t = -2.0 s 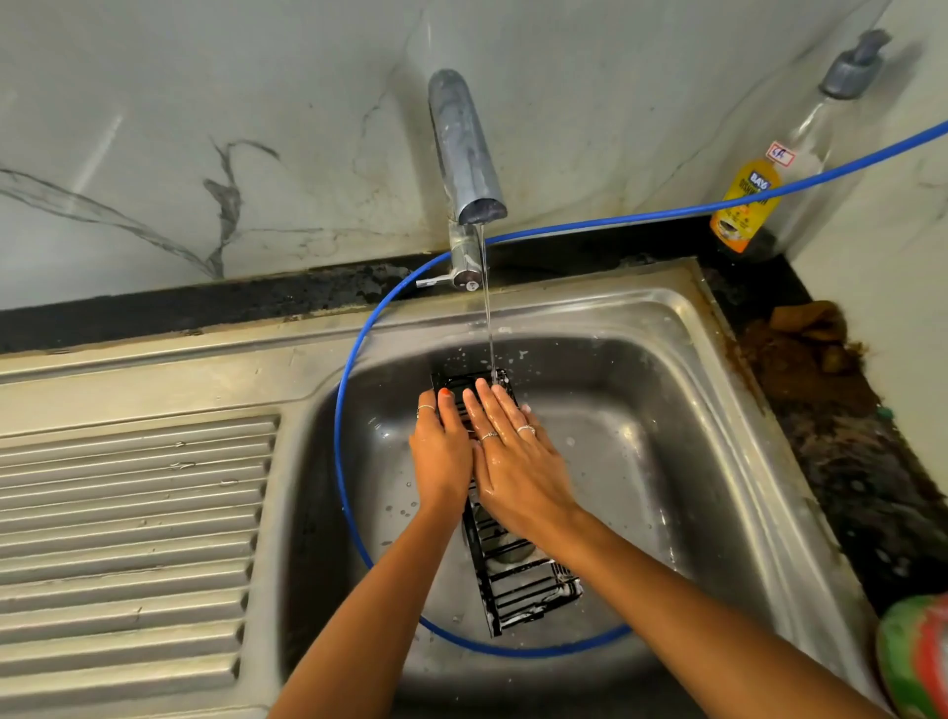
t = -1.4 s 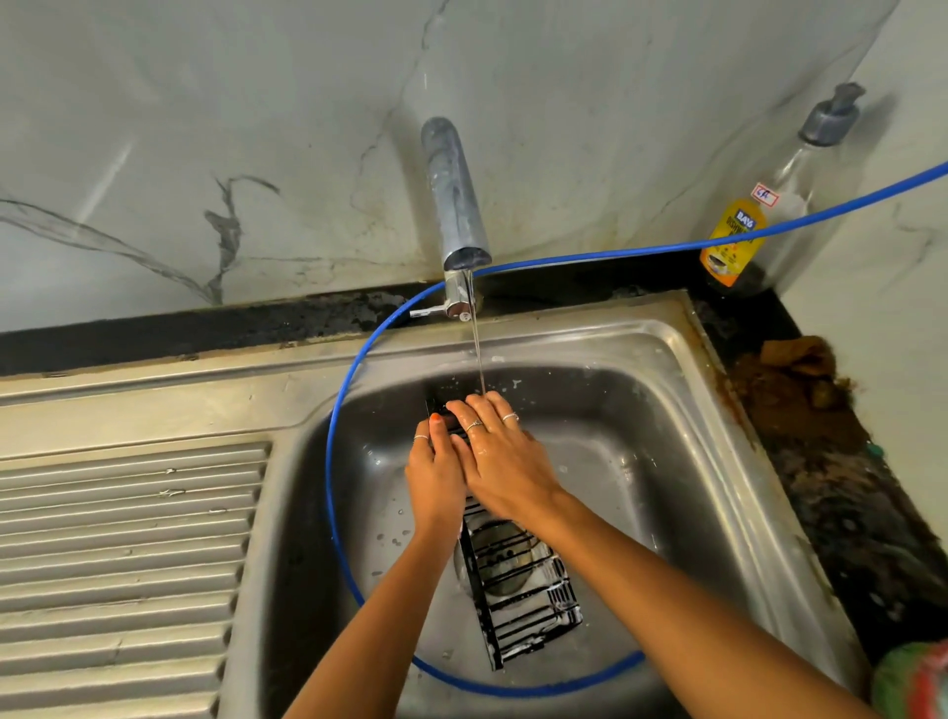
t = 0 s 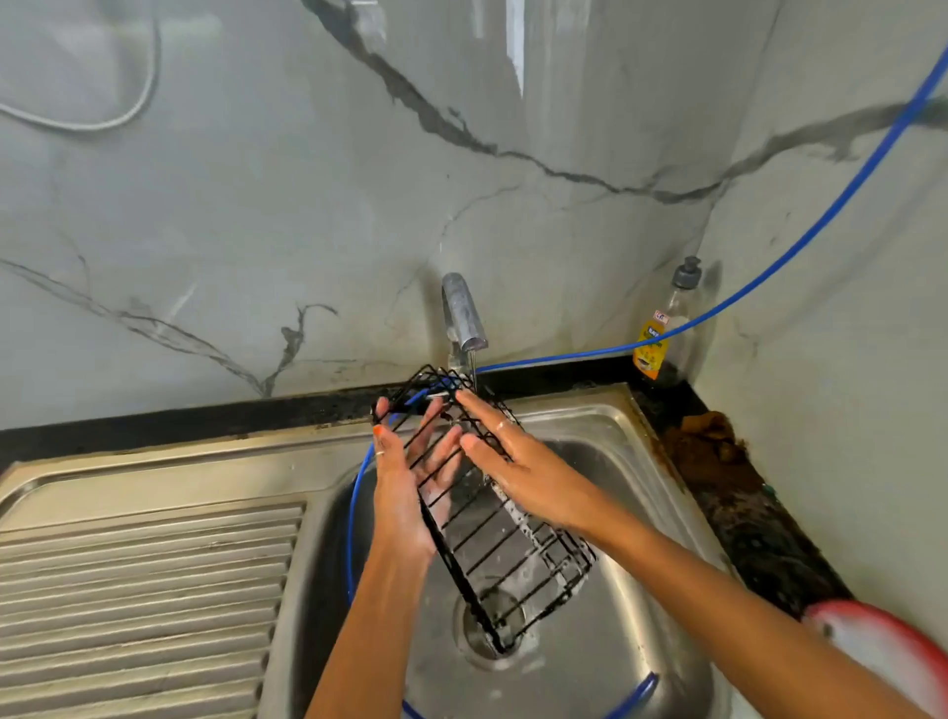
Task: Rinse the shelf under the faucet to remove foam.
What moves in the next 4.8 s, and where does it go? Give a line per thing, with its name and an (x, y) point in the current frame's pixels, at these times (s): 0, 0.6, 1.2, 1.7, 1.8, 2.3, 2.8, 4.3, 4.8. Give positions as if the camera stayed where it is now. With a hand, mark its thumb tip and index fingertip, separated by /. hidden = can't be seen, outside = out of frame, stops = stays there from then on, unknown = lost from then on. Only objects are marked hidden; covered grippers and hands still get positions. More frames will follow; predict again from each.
black wire shelf basket: (483, 507) (484, 476) (491, 499) (495, 488) (494, 486) (502, 486) (465, 482) (495, 479) (475, 499)
left hand: (388, 423)/(399, 397) (346, 418)/(369, 387) (378, 442)/(388, 439) (450, 476)/(419, 490) (452, 484)/(430, 503) (454, 523)/(459, 522) (445, 501)/(473, 498) (469, 489)/(444, 442) (467, 506)/(421, 497)
right hand: (462, 441)/(451, 393) (462, 439)/(456, 393) (450, 474)/(463, 435) (460, 491)/(468, 446) (462, 494)/(466, 449) (468, 486)/(466, 441) (444, 492)/(440, 447) (501, 496)/(481, 455) (463, 385)/(449, 384)

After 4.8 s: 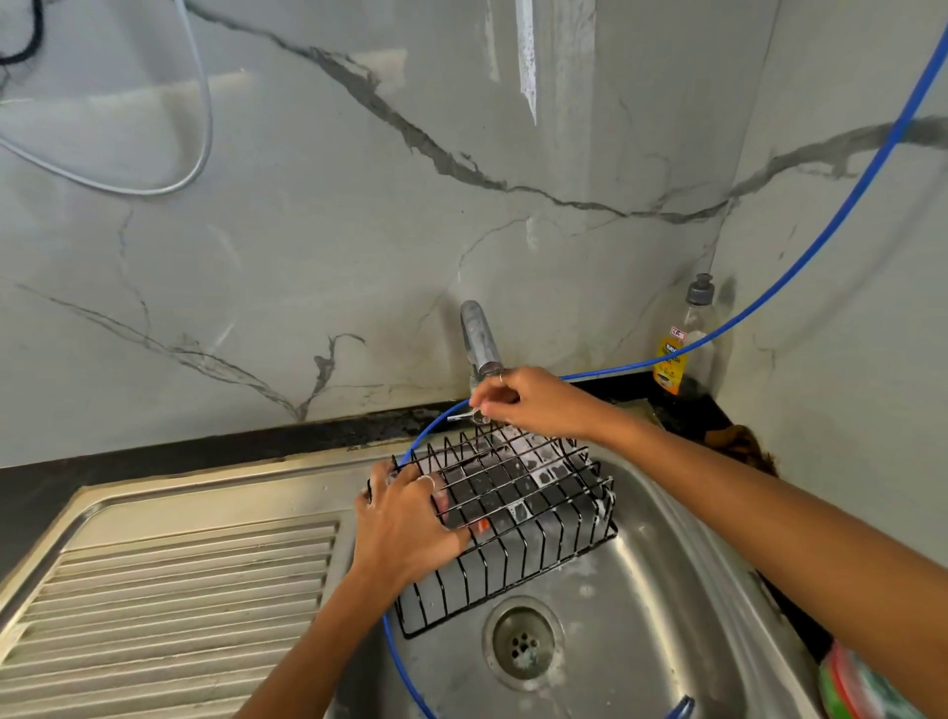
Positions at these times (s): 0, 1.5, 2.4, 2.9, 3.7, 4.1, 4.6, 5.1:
black wire shelf basket: (496, 516) (453, 526) (473, 532) (457, 537) (452, 538) (458, 528) (461, 511) (487, 503)
left hand: (488, 523)/(445, 514) (454, 525)/(414, 524) (481, 534)/(438, 526) (460, 543)/(419, 537) (454, 540)/(413, 537) (463, 531)/(422, 526) (463, 510)/(423, 509) (480, 495)/(443, 496)
right hand: (481, 407)/(468, 406) (462, 381)/(469, 417) (458, 379)/(463, 417) (470, 376)/(472, 408) (466, 383)/(484, 431) (461, 369)/(471, 426) (466, 373)/(479, 433) (467, 388)/(489, 452)

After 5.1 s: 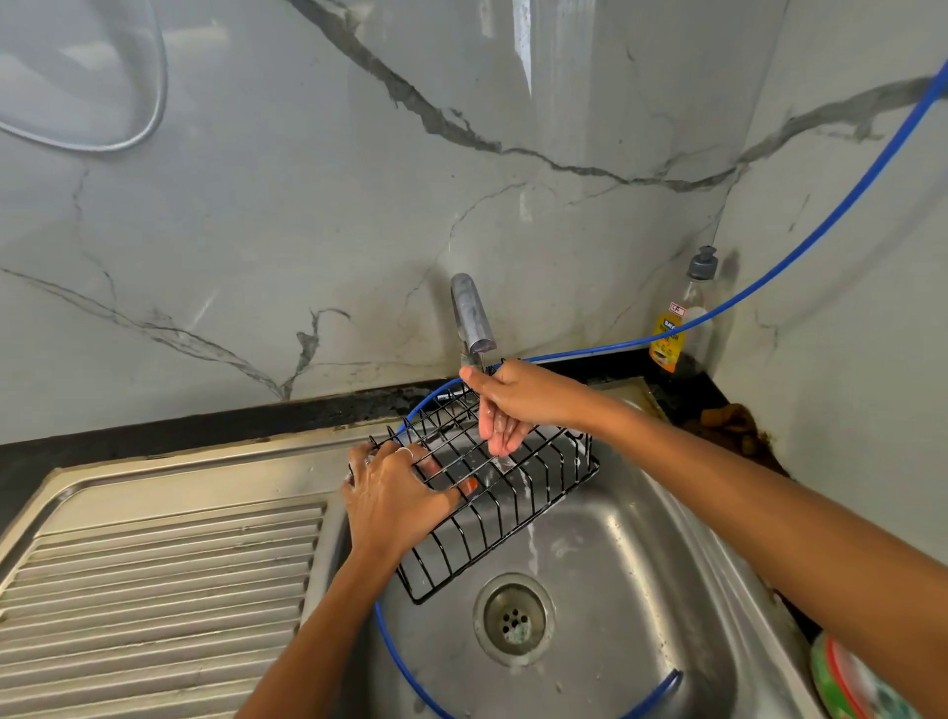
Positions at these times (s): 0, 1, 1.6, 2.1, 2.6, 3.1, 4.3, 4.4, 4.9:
black wire shelf basket: (480, 486) (549, 470) (475, 493) (443, 497) (448, 508) (467, 506) (507, 481) (510, 480) (499, 471)
left hand: (473, 478)/(434, 479) (515, 488)/(493, 452) (471, 505)/(430, 492) (453, 526)/(407, 514) (439, 544)/(398, 535) (480, 619)/(466, 562) (474, 376)/(488, 385) (478, 373)/(493, 384) (469, 354)/(494, 374)
right hand: (459, 367)/(481, 435) (460, 435)/(450, 425) (472, 418)/(507, 376) (487, 363)/(510, 376) (430, 392)/(473, 384) (418, 445)/(445, 420) (499, 471)/(509, 422) (503, 471)/(511, 413) (510, 444)/(517, 403)

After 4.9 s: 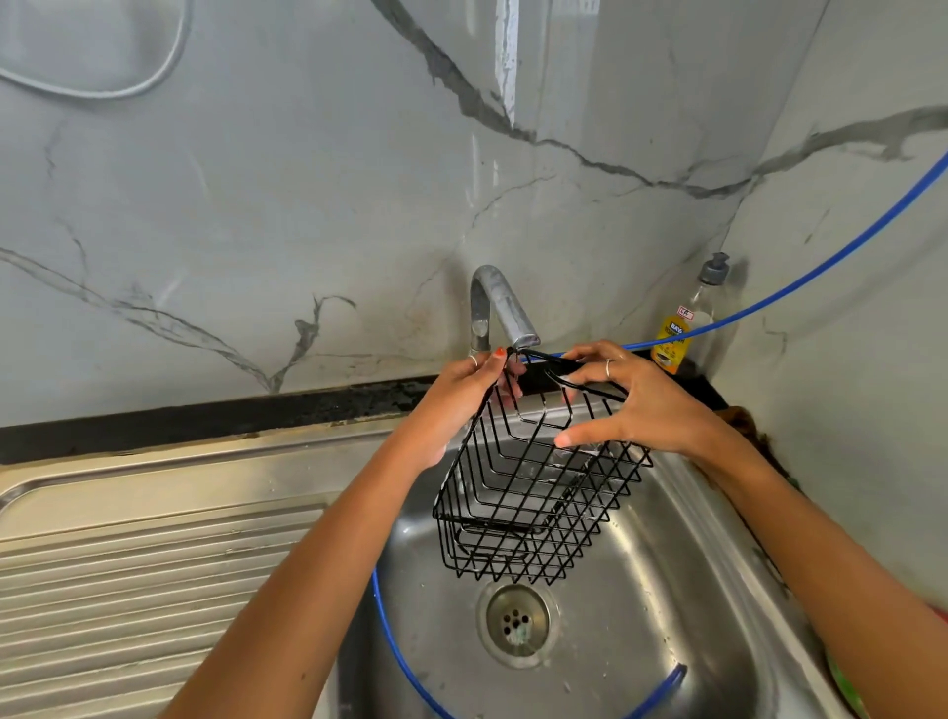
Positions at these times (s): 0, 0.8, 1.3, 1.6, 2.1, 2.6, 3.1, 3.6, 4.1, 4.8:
black wire shelf basket: (538, 470) (532, 488) (541, 480) (537, 484) (514, 501) (515, 514) (536, 506) (503, 514) (484, 526) (493, 522)
left hand: (502, 349)/(530, 370) (486, 401)/(504, 413) (490, 389)/(504, 399) (473, 407)/(487, 416) (429, 444)/(439, 446) (413, 458)/(423, 468) (424, 413)/(457, 467) (426, 457)/(429, 481) (404, 473)/(406, 496) (420, 478)/(432, 499)
right hand: (557, 443)/(556, 400) (585, 418)/(583, 388) (594, 364)/(582, 353) (570, 373)/(572, 348) (558, 414)/(556, 403) (557, 423)/(560, 409) (561, 409)/(562, 382) (511, 408)/(485, 383) (498, 376)/(488, 381) (453, 298)/(441, 322)

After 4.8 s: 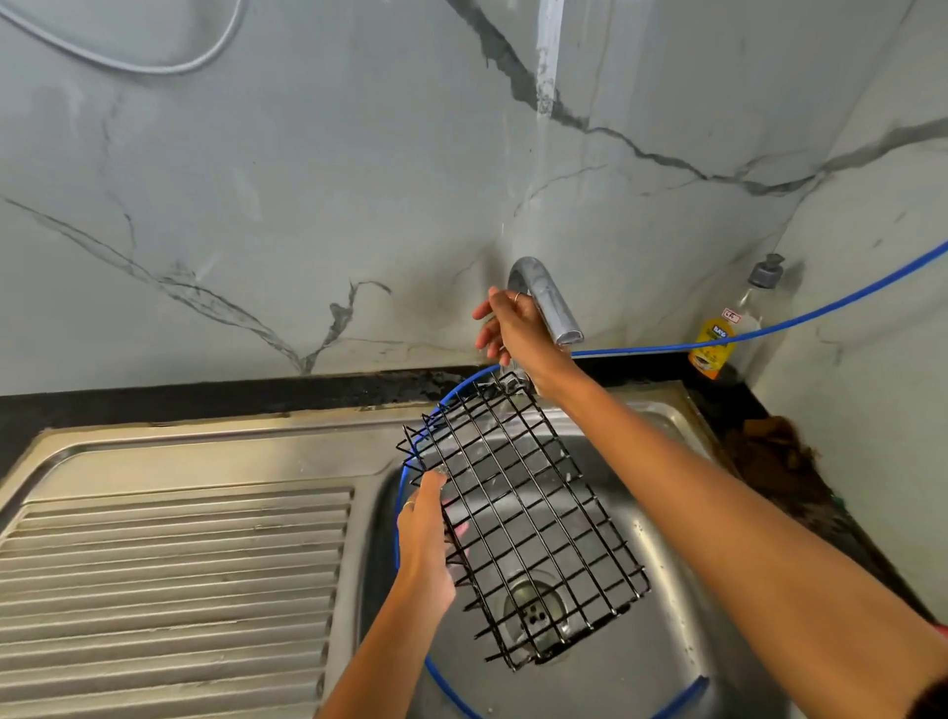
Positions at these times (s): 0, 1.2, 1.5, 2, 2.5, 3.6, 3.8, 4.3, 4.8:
black wire shelf basket: (521, 519) (529, 544) (531, 544) (532, 555) (532, 569) (528, 573) (530, 573) (518, 546) (504, 529)
left hand: (450, 470)/(460, 492) (439, 505)/(479, 517) (442, 507)/(481, 521) (440, 517)/(477, 532) (441, 531)/(479, 551) (449, 537)/(484, 564) (452, 529)/(466, 550) (527, 512)/(456, 456) (538, 504)/(459, 439)
right hand: (493, 290)/(478, 313) (490, 334)/(487, 365) (496, 341)/(497, 371) (499, 345)/(499, 371) (512, 377)/(510, 393) (505, 379)/(502, 399) (504, 375)/(502, 398) (496, 370)/(493, 396) (494, 381)/(492, 403)

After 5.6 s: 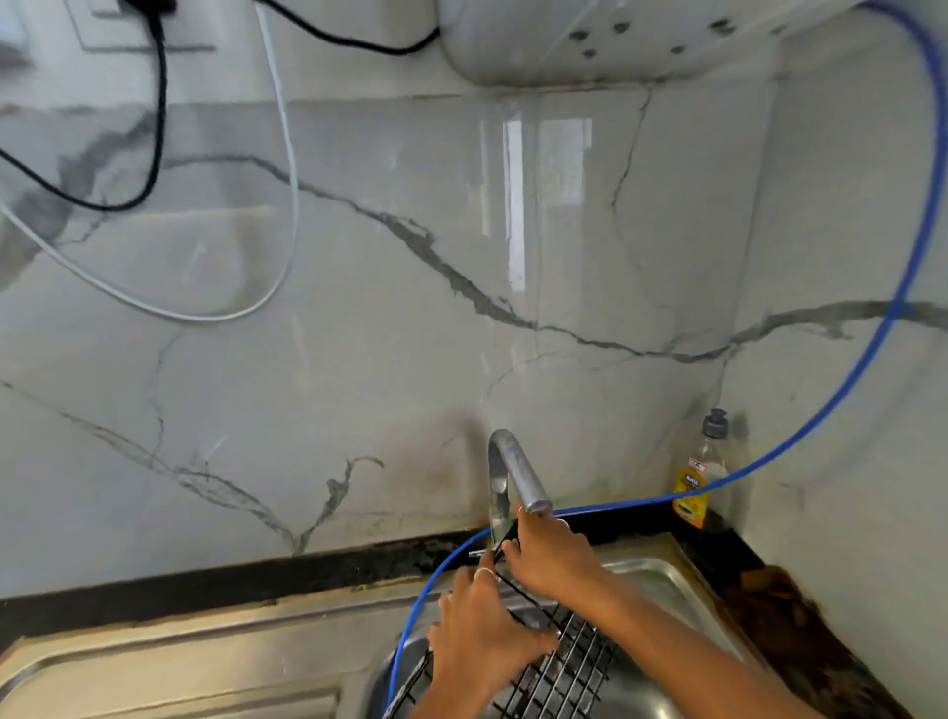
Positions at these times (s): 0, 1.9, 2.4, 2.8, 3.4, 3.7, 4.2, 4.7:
black wire shelf basket: (526, 652) hidden hidden hidden (538, 675) (525, 682) (532, 672) (507, 683)
right hand: (503, 537)/(519, 511) (502, 624)/(515, 566) (499, 513)/(510, 516) (512, 593)/(522, 544) (501, 550)/(506, 512) (505, 533)/(495, 520) (551, 615)/(533, 577) (516, 579)/(532, 609)

